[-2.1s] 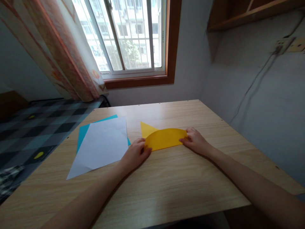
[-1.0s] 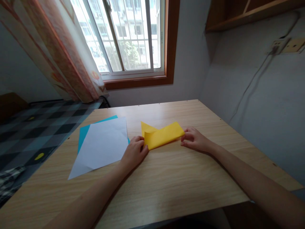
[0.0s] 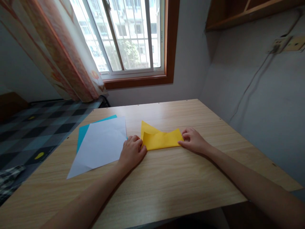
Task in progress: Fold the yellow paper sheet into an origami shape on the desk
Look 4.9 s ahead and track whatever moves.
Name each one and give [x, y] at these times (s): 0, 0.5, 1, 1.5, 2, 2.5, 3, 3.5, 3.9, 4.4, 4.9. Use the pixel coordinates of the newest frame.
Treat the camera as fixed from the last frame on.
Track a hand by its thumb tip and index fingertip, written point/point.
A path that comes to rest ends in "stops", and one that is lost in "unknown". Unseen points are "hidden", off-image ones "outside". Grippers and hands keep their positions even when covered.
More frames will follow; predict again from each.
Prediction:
left hand: [145, 146]/[142, 150] [152, 158]/[163, 152] [156, 161]/[163, 151] [157, 160]/[164, 149] [160, 159]/[167, 149] [159, 159]/[165, 147] [159, 158]/[163, 146] [151, 157]/[153, 146] [146, 159]/[144, 148] [158, 160]/[160, 148] [159, 159]/[160, 148]
right hand: [179, 142]/[186, 144] [179, 144]/[183, 145] [179, 144]/[184, 147] [180, 146]/[184, 148] [177, 147]/[173, 147] [169, 153]/[163, 147] [170, 151]/[164, 147] [173, 148]/[166, 147] [175, 147]/[167, 146] [175, 144]/[169, 143] [165, 155]/[160, 147]

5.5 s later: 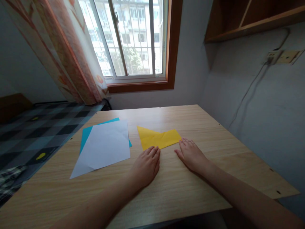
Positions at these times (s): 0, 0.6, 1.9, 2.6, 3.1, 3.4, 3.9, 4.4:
yellow paper sheet: [158, 139] [158, 139] [155, 141] [155, 139] [156, 138] [157, 138] [163, 148] [170, 156]
left hand: [160, 161]/[161, 151] [159, 161]/[162, 152] [148, 146]/[143, 139] [151, 151]/[146, 137] [150, 151]/[148, 133] [147, 150]/[151, 131] [169, 179]/[181, 175] [160, 163]/[166, 160]
right hand: [176, 150]/[180, 142] [166, 158]/[165, 147] [175, 147]/[174, 139] [178, 145]/[175, 137] [177, 147]/[173, 144] [176, 147]/[172, 143] [182, 136]/[187, 144] [185, 140]/[187, 143]

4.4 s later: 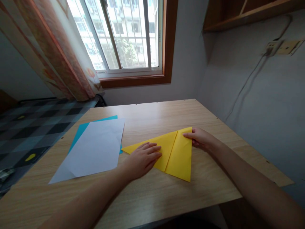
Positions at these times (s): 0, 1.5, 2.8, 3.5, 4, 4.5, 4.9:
yellow paper sheet: [168, 153] [168, 151] [157, 140] [156, 138] [159, 139] stops
left hand: [157, 160]/[163, 156] [161, 172]/[170, 174] [148, 152]/[157, 145] [154, 150]/[153, 137] [149, 148]/[151, 135] [153, 153]/[161, 150] [157, 158]/[164, 151]
right hand: [183, 136]/[185, 138] [184, 137]/[184, 125] [178, 145]/[170, 142] [177, 145]/[168, 142] [175, 146]/[167, 146] [173, 150]/[165, 150] [173, 150]/[165, 150]

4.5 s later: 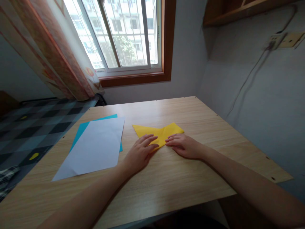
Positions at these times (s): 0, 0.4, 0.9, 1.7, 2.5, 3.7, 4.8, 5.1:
left hand: [152, 150]/[160, 147] [157, 155]/[163, 148] [157, 155]/[163, 148] [158, 154]/[162, 147] [153, 156]/[157, 148] stops
right hand: [172, 147]/[165, 147] [172, 148]/[164, 147] [170, 149]/[163, 146] [168, 149]/[162, 147] [168, 147]/[163, 147] [168, 148]/[163, 147] [178, 143]/[178, 145] [181, 141]/[182, 144]

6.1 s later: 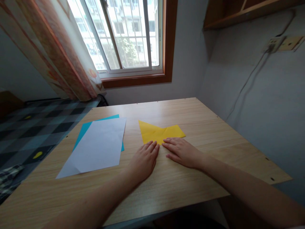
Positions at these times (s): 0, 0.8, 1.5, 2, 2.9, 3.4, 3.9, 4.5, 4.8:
right hand: [167, 155]/[162, 145] [172, 148]/[170, 141] [181, 138]/[178, 135] [169, 150]/[163, 146] [173, 145]/[167, 143] [177, 141]/[173, 142] [181, 137]/[181, 139] [171, 148]/[165, 144] [174, 144]/[170, 144]

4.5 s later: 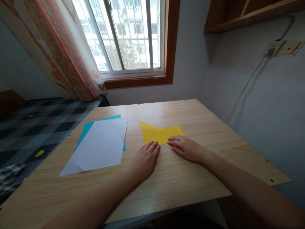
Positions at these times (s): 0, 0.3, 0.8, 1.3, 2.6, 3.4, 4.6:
right hand: [172, 148]/[166, 145] [175, 144]/[171, 144] [183, 138]/[182, 143] [168, 155]/[162, 145] [173, 143]/[174, 143] [169, 153]/[166, 144] [170, 153]/[166, 145]

